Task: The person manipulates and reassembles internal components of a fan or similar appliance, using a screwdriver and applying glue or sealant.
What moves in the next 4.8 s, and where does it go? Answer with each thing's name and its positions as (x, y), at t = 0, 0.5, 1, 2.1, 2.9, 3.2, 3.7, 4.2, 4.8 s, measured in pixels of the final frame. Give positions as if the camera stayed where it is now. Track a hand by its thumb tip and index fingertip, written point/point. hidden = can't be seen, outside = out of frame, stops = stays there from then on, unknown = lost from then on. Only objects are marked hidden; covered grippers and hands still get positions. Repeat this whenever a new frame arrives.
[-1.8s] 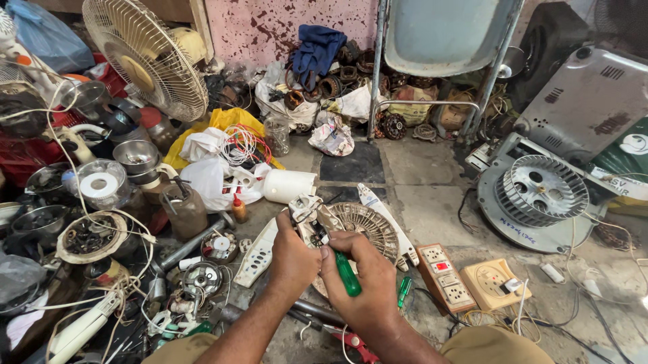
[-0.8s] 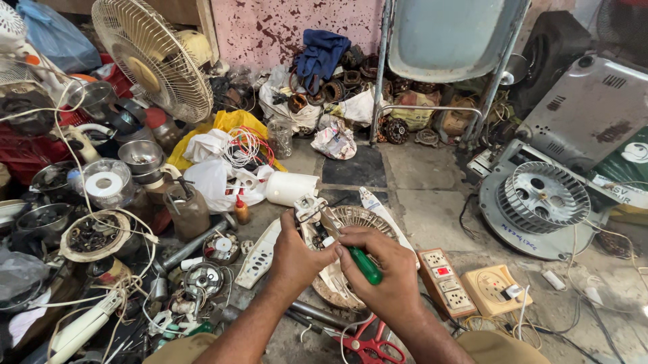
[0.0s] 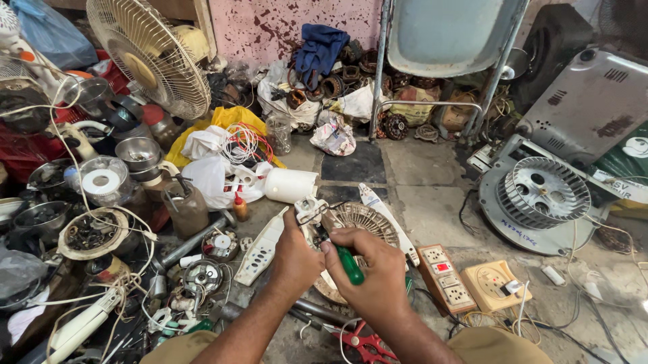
white plastic fan housing with push buttons: (321, 243) (328, 248) (321, 241) (333, 290) (339, 292) (343, 287) (354, 284) (359, 294) (358, 298)
large green-handled screwdriver: (342, 253) (354, 248) (338, 257) (415, 206) (427, 208) (424, 209) (365, 223) (354, 226) (347, 230)
left hand: (333, 244)/(302, 208) (339, 240)/(305, 208) (324, 244)/(302, 205) (354, 266)/(353, 225) (363, 269)/(355, 226) (361, 260)/(347, 214) (344, 241)/(335, 210) (308, 208)/(319, 203) (307, 211)/(325, 207)
right hand: (327, 248)/(337, 240) (340, 242)/(346, 234) (323, 250)/(331, 245) (435, 191)/(421, 194) (435, 193)/(421, 201) (424, 199)/(415, 207) (356, 232)/(348, 235) (357, 232)/(345, 253) (350, 238)/(340, 258)

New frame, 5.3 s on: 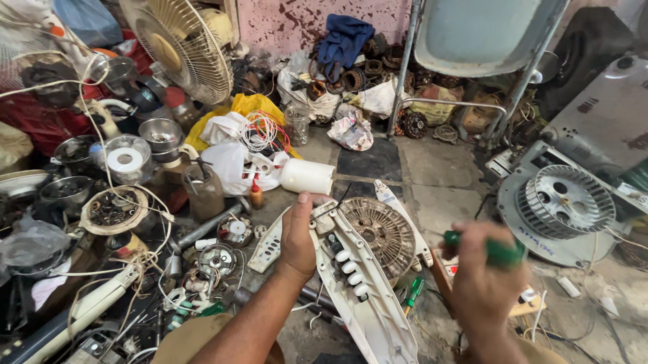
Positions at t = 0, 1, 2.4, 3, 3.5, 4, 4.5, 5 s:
white plastic fan housing with push buttons: (359, 290) (341, 275) (338, 271) (334, 265) (347, 273) (342, 256) stops
large green-handled screwdriver: (476, 246) (362, 285) (360, 289) (353, 292) (376, 303) (348, 296) (347, 294) (335, 297)
left hand: (303, 197)/(331, 206) (298, 199)/(327, 205) (300, 199)/(327, 204) (303, 200)/(328, 204) (312, 214)/(328, 207) (313, 218)/(327, 206) (293, 209)/(317, 201) (295, 209)/(317, 202)
right hand: (472, 229)/(457, 230) (353, 285)/(356, 263) (350, 285)/(352, 270) (345, 289)/(344, 271) (368, 296)/(378, 290) (337, 292)/(348, 280) (330, 294)/(344, 289) (321, 297)/(333, 292)

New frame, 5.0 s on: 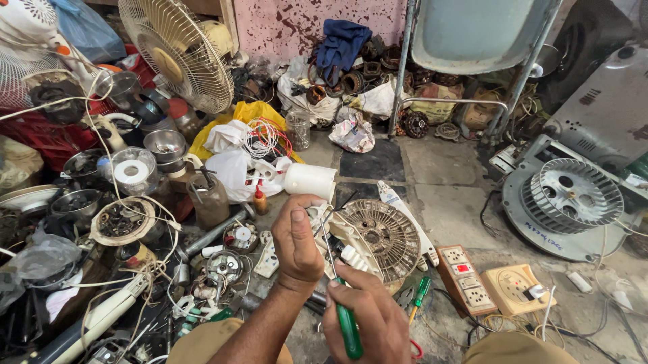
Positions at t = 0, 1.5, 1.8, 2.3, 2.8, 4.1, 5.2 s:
white plastic fan housing with push buttons: (349, 258) (351, 264) (357, 292) (365, 290) (365, 292) (358, 310) (354, 305)
large green-handled screwdriver: (340, 296) (365, 316) (387, 250) hidden hidden (440, 187) (423, 191)
left hand: (298, 210)/(320, 202) (295, 206)/(323, 201) (289, 200)/(328, 207) (324, 213)/(330, 190) (316, 208)/(333, 190) (379, 269)/(394, 243) (375, 261)/(392, 229)
right hand: (327, 297)/(337, 291) (346, 301)/(355, 286) (398, 247)/(374, 243) (377, 258)/(356, 265) (376, 258)/(359, 263) (434, 184)/(424, 186) (401, 198)/(408, 193)

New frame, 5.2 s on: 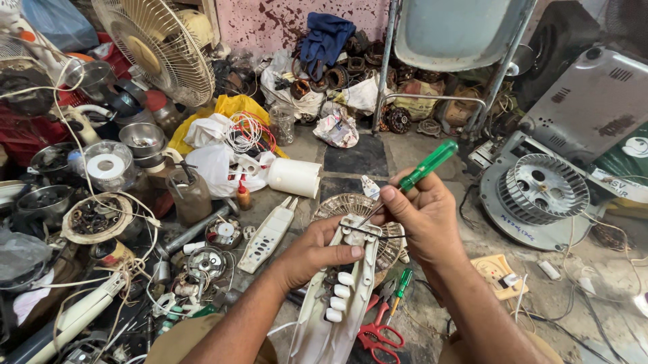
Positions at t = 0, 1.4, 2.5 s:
white plastic fan housing with push buttons: (339, 296) (340, 234) (345, 235)
large green-handled screwdriver: (407, 183) hidden (380, 208)
left hand: (360, 252)/(376, 221) (327, 168)/(328, 158) (335, 148)/(360, 150)
right hand: (385, 190)/(393, 185) (367, 217)/(343, 230) (375, 225)/(350, 215)

